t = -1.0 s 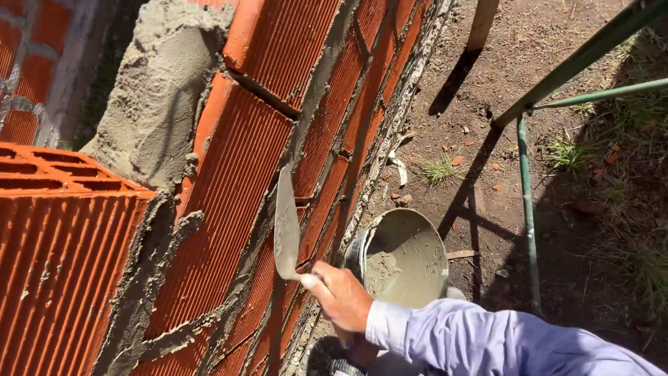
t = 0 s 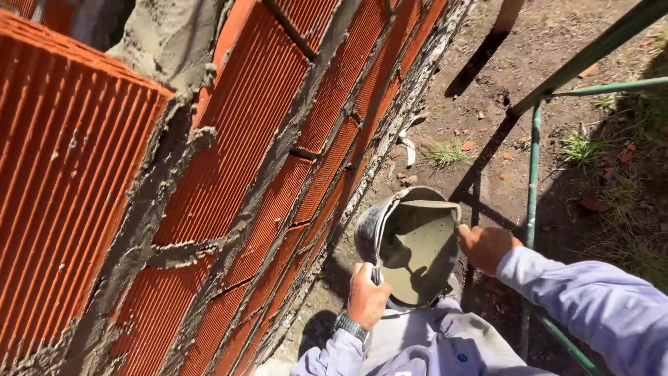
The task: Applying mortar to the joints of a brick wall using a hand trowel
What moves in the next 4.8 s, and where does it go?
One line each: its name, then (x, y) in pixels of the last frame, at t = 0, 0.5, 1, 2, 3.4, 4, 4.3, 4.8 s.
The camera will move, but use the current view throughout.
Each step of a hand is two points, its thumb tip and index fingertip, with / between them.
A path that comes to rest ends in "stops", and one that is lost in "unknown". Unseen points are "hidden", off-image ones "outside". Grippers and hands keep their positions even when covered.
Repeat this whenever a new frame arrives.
steel trowel with wooden handle: (440, 210) (446, 230) (472, 232) (392, 7) (400, 52) (446, 198) (449, 213) (449, 223)
grey mortar bucket: (409, 247) (418, 246) (403, 236) (386, 218) (387, 217) (424, 192) (443, 192) (456, 186)
left hand: (380, 284)/(377, 281) (385, 283)/(382, 280) (374, 276)/(366, 274) (350, 250)/(344, 247) (354, 248)/(341, 246) (383, 216)/(376, 214) (400, 222)/(397, 221) (408, 218)/(406, 216)
right hand: (463, 240)/(465, 237) (453, 273)/(460, 276) (480, 268)/(502, 288) (362, 78)/(366, 88) (393, 71)/(394, 85) (467, 232)/(473, 233) (458, 242)/(464, 245) (463, 255)/(467, 266)

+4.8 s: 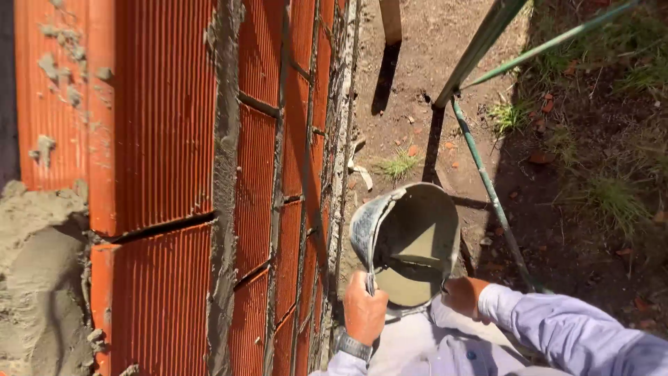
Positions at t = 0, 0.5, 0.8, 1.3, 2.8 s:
steel trowel with wooden handle: (420, 267) (411, 261) (419, 220) (419, 246) (440, 255)
grey mortar bucket: (407, 245) (411, 242) (410, 235) (411, 237) (432, 249)
left hand: (376, 296)/(373, 296) (377, 298)/(376, 291) (374, 292)/(374, 285) (377, 289)/(380, 281) (389, 304)/(386, 300)
right hand: (444, 297)/(453, 304) (447, 292)/(436, 270) (460, 270)/(449, 244) (458, 283)/(454, 272) (474, 279)/(488, 276)

